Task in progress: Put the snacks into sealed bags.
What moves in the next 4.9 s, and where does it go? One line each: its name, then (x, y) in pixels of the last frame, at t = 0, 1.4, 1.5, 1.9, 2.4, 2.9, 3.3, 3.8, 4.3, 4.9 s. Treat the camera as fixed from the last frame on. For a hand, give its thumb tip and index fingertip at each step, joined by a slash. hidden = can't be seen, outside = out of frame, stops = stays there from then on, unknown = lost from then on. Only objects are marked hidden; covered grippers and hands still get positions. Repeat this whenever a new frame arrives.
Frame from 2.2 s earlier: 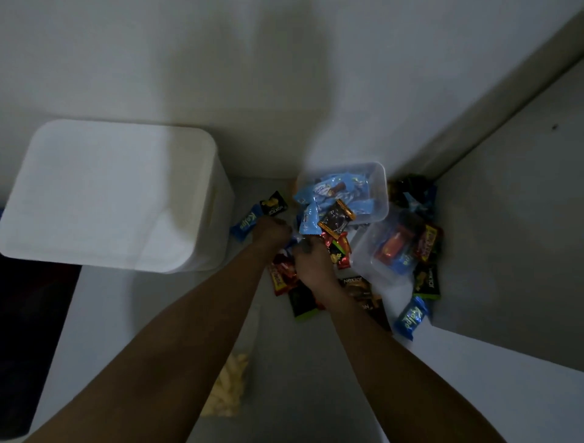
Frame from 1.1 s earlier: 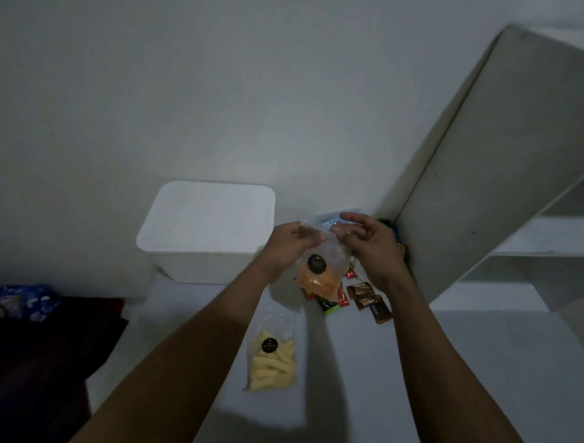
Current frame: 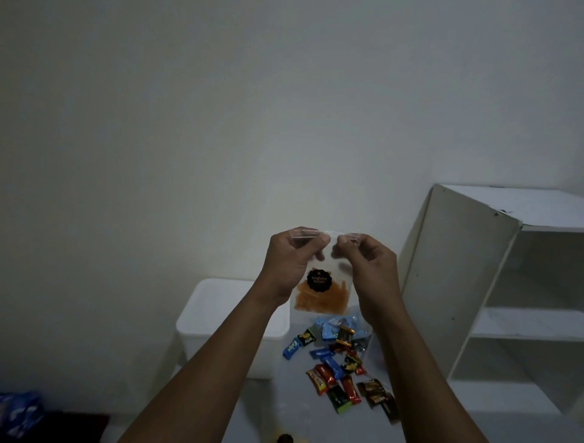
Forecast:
zip bag of orange snack sticks: (322, 275) (302, 275) (298, 276) (309, 276) (312, 278) (303, 281) (299, 274) (298, 281) (294, 302) (312, 305)
left hand: (325, 237)/(326, 243) (289, 229)/(294, 233) (284, 228)/(291, 235) (301, 232)/(306, 240) (308, 235)/(314, 240) (301, 237)/(304, 243) (291, 226)/(294, 240) (270, 228)/(291, 238) (297, 267)/(297, 270) (313, 286)/(316, 283)
right hand: (342, 238)/(336, 243) (316, 236)/(311, 237) (309, 237)/(306, 239) (316, 236)/(312, 239) (315, 239)/(309, 238) (305, 238)/(300, 241) (323, 235)/(322, 232) (328, 240)/(319, 239) (311, 294)/(305, 292) (325, 276)/(317, 281)

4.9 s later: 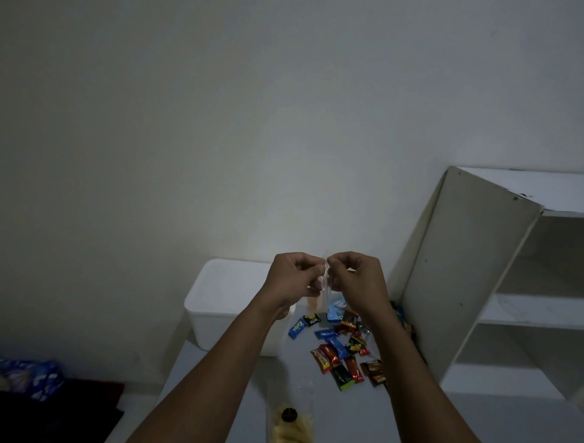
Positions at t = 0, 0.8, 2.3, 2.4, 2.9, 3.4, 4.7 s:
zip bag of orange snack sticks: (319, 288) (310, 275) (353, 437) (352, 439) stops
clear tub of light blue candies: (339, 310) (339, 310) (339, 310) (339, 310) (339, 310) (350, 311) (315, 316)
clear tub with red and blue candies: hidden hidden (388, 333) (388, 333) (388, 333) (388, 333) (386, 345)
left hand: (321, 269)/(324, 265) (313, 263)/(315, 252) outside/(356, 439) outside/(354, 441) (372, 339)/(369, 343) (366, 301)/(358, 297) (365, 329)/(357, 313)
right hand: (333, 259)/(325, 264) (323, 279)/(317, 253) outside/(373, 438) outside/(375, 440) (387, 341)/(388, 340) (385, 298)/(382, 298) (363, 328)/(368, 312)

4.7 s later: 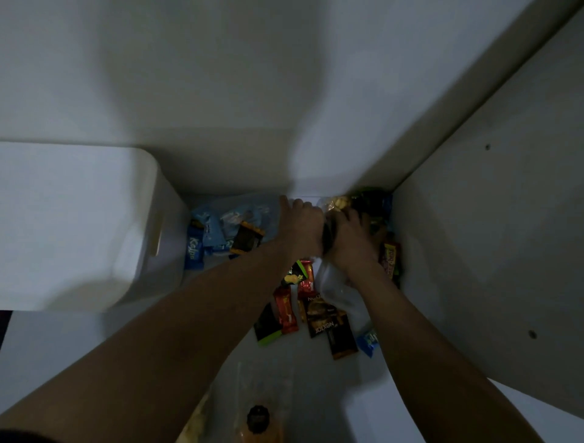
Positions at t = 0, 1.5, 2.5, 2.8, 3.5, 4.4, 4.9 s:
zip bag of dark cookies: (328, 233) (236, 286) hidden hidden hidden hidden hidden
clear tub with red and blue candies: (345, 279) (342, 344) stops
left hand: (318, 245)/(313, 212) (210, 265)/(206, 237) unknown
right hand: (315, 245)/(331, 211) (288, 255)/(284, 237) unknown

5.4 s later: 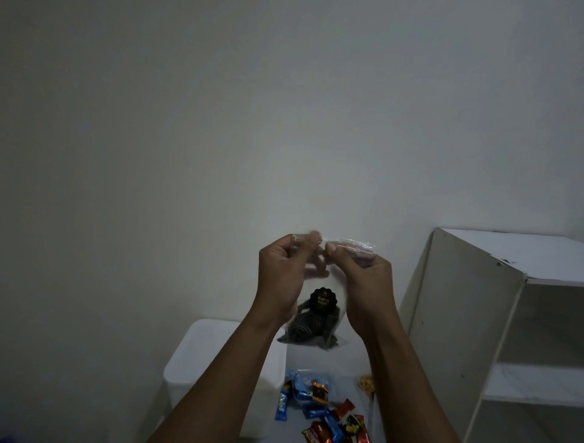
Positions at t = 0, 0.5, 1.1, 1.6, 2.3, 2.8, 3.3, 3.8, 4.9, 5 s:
zip bag of dark cookies: (319, 294) (323, 301) (311, 325) (310, 381) (312, 400) (310, 397) (309, 386) (313, 385) (319, 397) (318, 394)
left hand: (316, 237)/(324, 245) (320, 246)/(325, 251) (294, 259)/(312, 275) (311, 335)/(308, 341) (315, 374)/(315, 366) (309, 383)/(312, 378) (310, 375)/(311, 363) (315, 369)/(315, 359) (317, 364)/(320, 365) (315, 354)/(318, 354)
right hand: (330, 247)/(324, 248) (333, 250)/(327, 251) (355, 279)/(334, 276) (323, 367)/(317, 353) (320, 358)/(314, 366) (320, 369)/(315, 368) (319, 385)/(315, 363) (324, 379)/(316, 373) (332, 360)/(321, 368) (333, 364)/(318, 367)

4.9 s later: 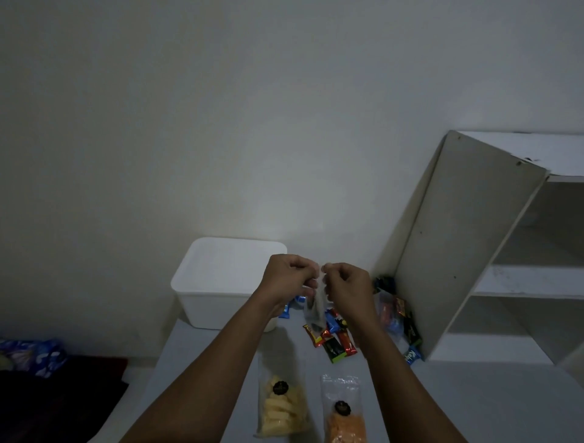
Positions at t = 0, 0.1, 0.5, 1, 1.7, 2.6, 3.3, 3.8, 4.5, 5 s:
zip bag of orange snack sticks: (343, 410) (343, 410) (343, 410) (343, 410) (338, 399) (328, 406) stops
zip bag of dark cookies: (317, 298) (316, 295) (327, 295) (367, 358) (382, 406) (371, 403) stops
zip bag of golden snack pieces: hidden hidden (364, 288) (364, 288) (364, 288) (364, 288) (364, 287) (363, 290) (375, 268) (390, 247)
clear tub with red and blue candies: (390, 315) (390, 315) (390, 315) (390, 315) (390, 315) (390, 315) (378, 320) (382, 317) (386, 312) (386, 312)
left hand: (314, 270)/(317, 270) (313, 261)/(315, 260) (315, 247)/(315, 251) (364, 376)/(346, 351) (357, 433)/(351, 409) (367, 356)/(358, 340) (364, 296)/(358, 296) (356, 284)/(351, 271) (373, 265)/(374, 264) (407, 227)/(382, 238)
right hand: (330, 265)/(319, 273) (330, 268)/(316, 272) (323, 305)/(335, 291) (376, 368)/(375, 360) (397, 407)/(401, 402) (392, 338)/(396, 336) (376, 288)/(379, 294) (373, 288)/(373, 286) (389, 249)/(381, 265) (417, 222)/(405, 222)

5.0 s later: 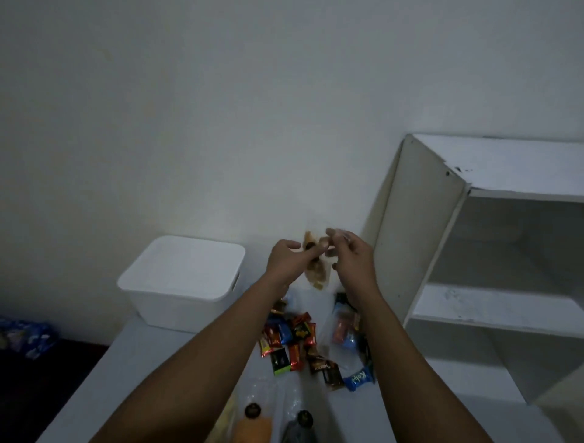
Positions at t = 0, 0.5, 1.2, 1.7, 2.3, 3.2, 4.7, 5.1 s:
zip bag of golden snack pieces: (316, 258) (282, 197) (212, 185) (210, 189) (214, 186) (215, 188) (220, 178) (215, 195)
left hand: (326, 238)/(307, 247) (268, 155)/(270, 157) (194, 124)/(195, 129) (191, 127)/(197, 130) (177, 117)/(185, 125) (188, 115)/(206, 128) (189, 105)/(203, 116) (160, 127)/(198, 141)
right hand: (336, 232)/(324, 232) (307, 146)/(300, 154) (216, 127)/(211, 138) (201, 125)/(197, 128) (204, 124)/(211, 126) (189, 122)/(187, 118) (214, 107)/(203, 128) (236, 140)/(213, 148)

